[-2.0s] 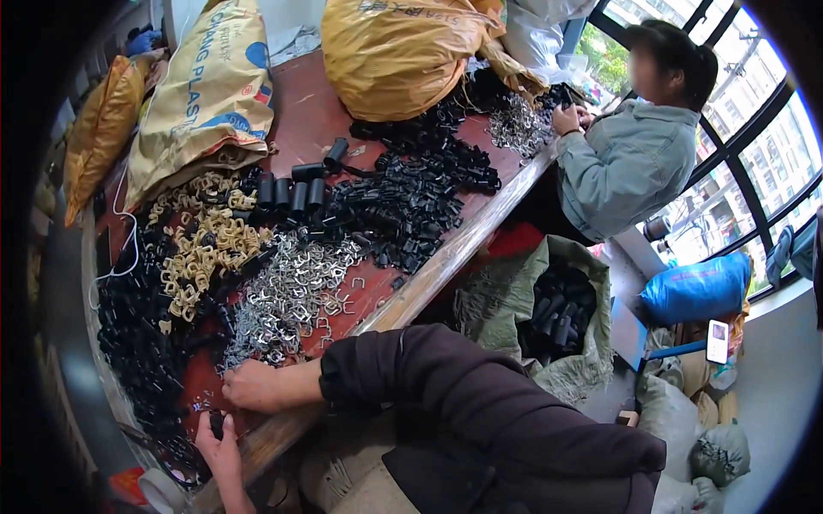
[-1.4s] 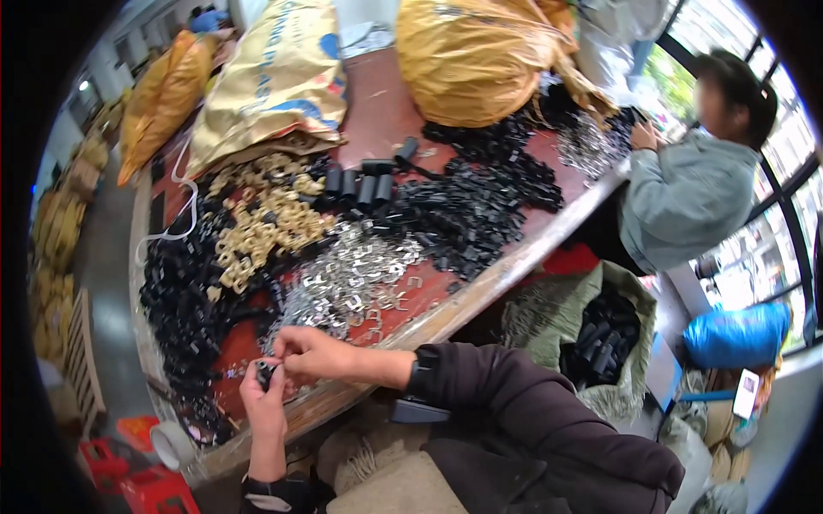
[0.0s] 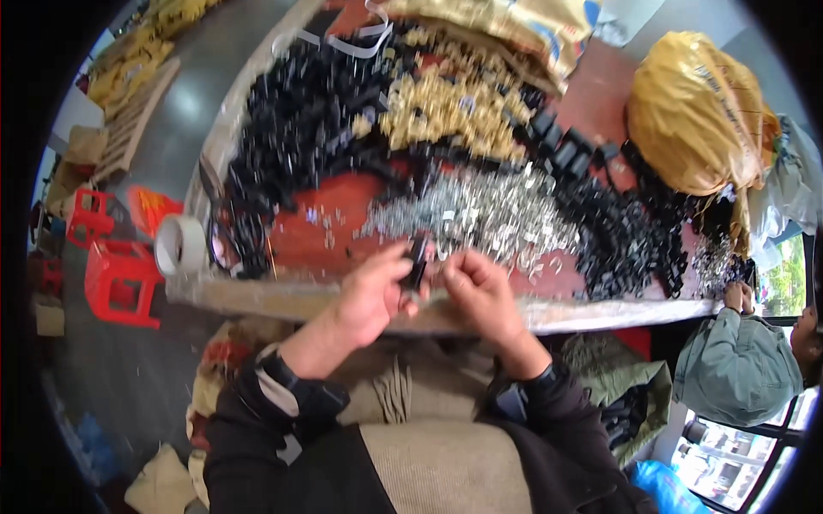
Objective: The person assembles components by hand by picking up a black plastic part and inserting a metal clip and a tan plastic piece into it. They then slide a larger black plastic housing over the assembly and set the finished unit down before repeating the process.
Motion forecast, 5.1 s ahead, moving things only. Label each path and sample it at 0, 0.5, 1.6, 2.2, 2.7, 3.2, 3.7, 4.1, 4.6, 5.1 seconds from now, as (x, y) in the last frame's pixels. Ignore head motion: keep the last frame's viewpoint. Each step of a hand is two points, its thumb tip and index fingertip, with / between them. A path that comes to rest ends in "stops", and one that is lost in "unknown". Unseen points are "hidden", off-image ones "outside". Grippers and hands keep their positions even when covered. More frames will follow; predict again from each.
black plastic socket core: (417, 265) (434, 278) (446, 292) (436, 297) (443, 291) (443, 288) (441, 288) (439, 287) (461, 305) (444, 292)
left hand: (408, 258)/(429, 248) (419, 274)/(435, 262) (431, 289)/(451, 285) (417, 295)/(438, 292) (423, 290)/(443, 288) (426, 286)/(444, 286) unknown
right hand: (445, 269)/(444, 275) (446, 288)/(451, 284) (486, 273)/(491, 261) (513, 243)/(514, 240) (514, 248)/(520, 239) (504, 251)/(508, 249) (502, 256)/(505, 252) (512, 247)/(510, 251) (467, 283)/(452, 278) (463, 306)/(465, 295)

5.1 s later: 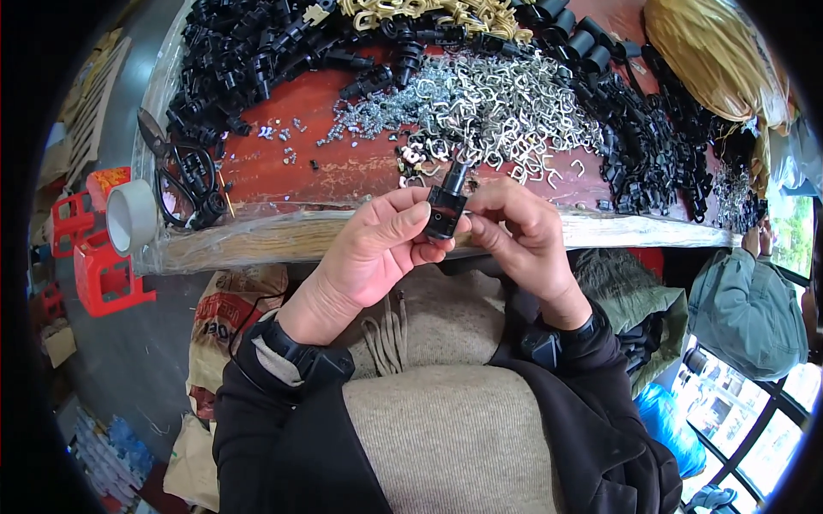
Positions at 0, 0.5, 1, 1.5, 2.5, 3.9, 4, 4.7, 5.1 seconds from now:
black plastic socket core: (446, 203) (447, 204) (448, 206) (460, 210) (460, 209) (446, 213) (443, 213) (449, 195) (439, 184)
U-shaped metal clip: hidden hidden (469, 204) (462, 220) hidden hidden hidden hidden hidden
tan plastic piece: hidden hidden hidden hidden hidden (517, 34) (518, 34) (519, 141) (463, 177)
right hand: (473, 220)/(474, 206) (472, 229)/(470, 213) (475, 223)/(481, 214) (477, 221)/(486, 220) (468, 229)/(480, 226) (525, 44)/(531, 43) (526, 50)/(534, 50) (525, 127)/(523, 145) (484, 172)/(470, 188)

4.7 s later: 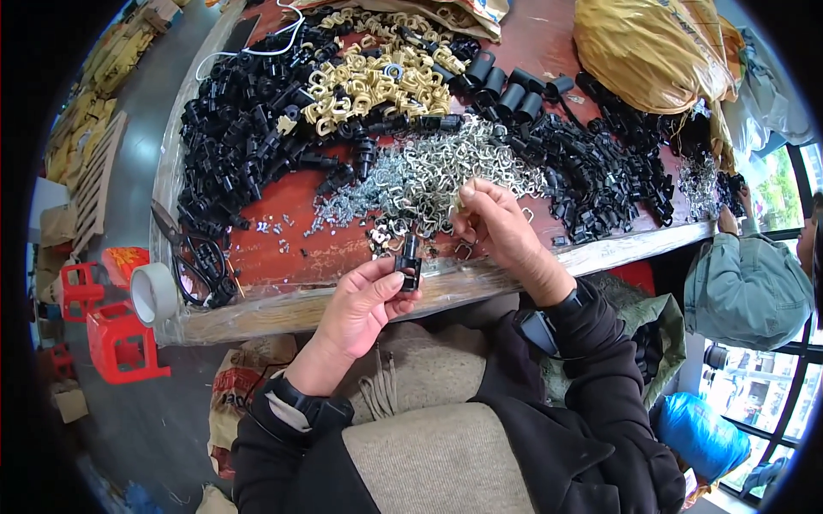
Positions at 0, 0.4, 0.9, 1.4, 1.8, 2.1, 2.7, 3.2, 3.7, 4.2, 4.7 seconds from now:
black plastic socket core: (408, 263) (395, 257) (391, 254) (410, 253) (413, 255) (413, 256) (411, 263) (411, 267) (422, 259) (422, 260) (421, 271)
tan plastic piece: (460, 206) (414, 247) (418, 251) (446, 234) (418, 266) (415, 266) (409, 270) (409, 276) (419, 271) (416, 274) (413, 278)
small black plastic insert: hidden hidden hidden hidden hidden hidden (558, 209) (552, 203) (435, 273) hidden hidden
left hand: (393, 279)/(406, 264) (383, 271)/(401, 252) (374, 269)/(398, 255) (399, 272)/(409, 250) (398, 271)/(414, 255) (397, 268)/(414, 258) (400, 273)/(415, 266) (400, 275)/(414, 263) (402, 270)/(416, 255) (403, 269)/(422, 269) (406, 273)/(421, 281)
right hand: (462, 193)/(464, 208) (429, 240)/(423, 255) (424, 249)/(421, 261) (448, 233)/(448, 236) (425, 263)/(431, 256) (418, 261)/(425, 257) (560, 213)/(561, 206) (554, 203)/(557, 194) (449, 266)/(443, 252) (421, 278)/(420, 254) (537, 119)/(527, 105)

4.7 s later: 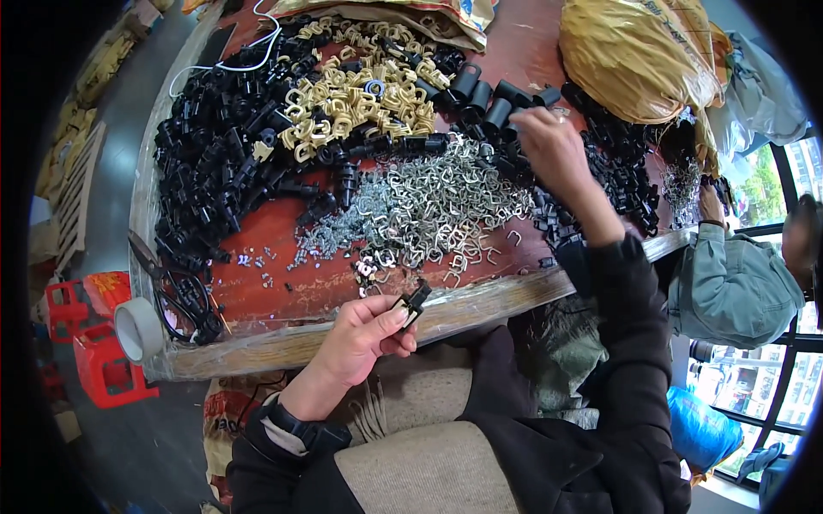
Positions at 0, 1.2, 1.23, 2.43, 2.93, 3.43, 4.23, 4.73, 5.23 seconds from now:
black cylindrical housing: (512, 127) (444, 296) (445, 297) (444, 341) (435, 325) (436, 323) (639, 359) hidden hidden
black plastic socket core: (319, 209) (319, 209) (319, 209) (319, 209) (319, 209) (319, 209) (319, 209) (317, 197) (221, 346)
left hand: (397, 309)/(412, 314) (407, 310)/(413, 295) (408, 312)/(414, 297) (426, 325)/(421, 288) (420, 331)/(412, 277) (416, 328)/(411, 278) (309, 246)/(301, 212) (310, 217)/(307, 198) (206, 326)/(221, 323)
right hand: (524, 139)/(514, 125) (465, 302)/(443, 280) (465, 302)/(444, 279) (464, 379)/(394, 313) (464, 327)/(410, 290) (461, 313)/(419, 293) (640, 344)/(637, 338) (631, 313)/(636, 303) (310, 319)/(299, 310)

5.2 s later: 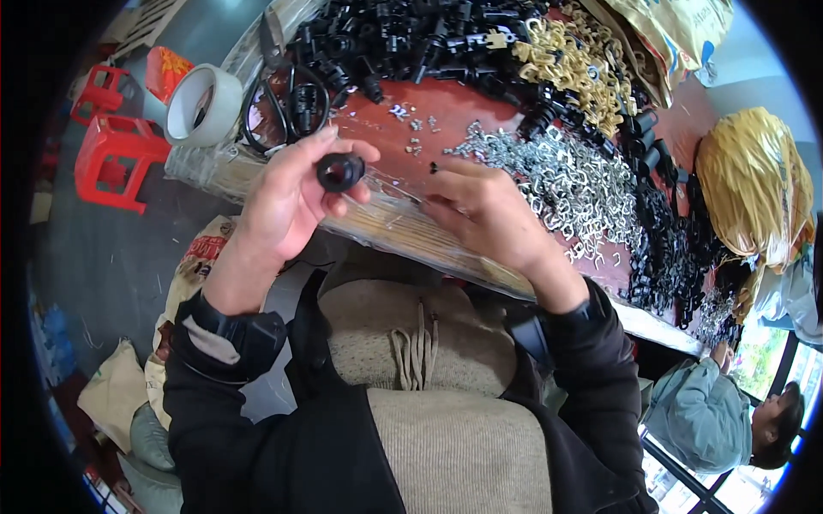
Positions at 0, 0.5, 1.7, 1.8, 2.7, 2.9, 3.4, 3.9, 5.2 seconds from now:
black plastic socket core: (339, 171) (293, 198) (524, 234) (524, 235) (523, 229) (525, 232) (530, 225) (535, 223) (555, 236)
U-shaped metal clip: hidden hidden hidden hidden hidden hidden hidden (585, 218) (548, 263)
left hand: (335, 138)/(355, 147) (287, 175)/(304, 159) (513, 225)/(521, 209) (513, 224)/(521, 208) (520, 235)/(528, 231) (516, 236)/(527, 232) (517, 227)/(525, 226) (524, 225)/(533, 222) (537, 245)/(552, 231)
right hand: (442, 210)/(438, 195) (391, 184)/(393, 172) (528, 252)/(535, 242) (527, 252)/(533, 242) (524, 248)/(529, 242) (569, 235)/(574, 228) (584, 225)/(587, 222) (590, 223)/(583, 215) (569, 250)/(565, 244)

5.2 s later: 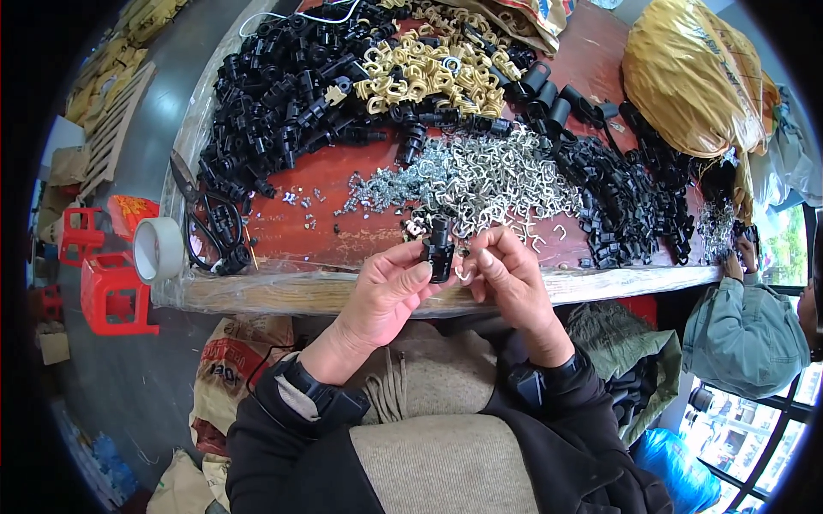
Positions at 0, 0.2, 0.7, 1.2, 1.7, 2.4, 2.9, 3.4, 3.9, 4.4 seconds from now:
black plastic socket core: (438, 251) (441, 252) (442, 251) (452, 261) (455, 265) (456, 265) (412, 252) (408, 251) (406, 246) (416, 242)
tan plastic piece: hidden hidden hidden hidden hidden hidden hidden (495, 110) (509, 105) (494, 188)
left hand: (423, 267)/(444, 244) (427, 268)/(446, 246) (423, 263)/(447, 249) (430, 267)/(446, 252) (436, 270)/(455, 266) (441, 273)/(458, 269) (403, 266)/(423, 260) (396, 262)/(417, 251) (396, 258)/(415, 246) (402, 257)/(417, 239)
right hand: (477, 253)/(475, 247) (474, 258)/(475, 256) (471, 263)/(467, 262) (470, 268)/(476, 269) (467, 277)/(478, 273) (462, 283)/(474, 280) (493, 195)/(496, 189) (493, 120)/(497, 106) (509, 116)/(519, 102) (501, 182)/(494, 192)

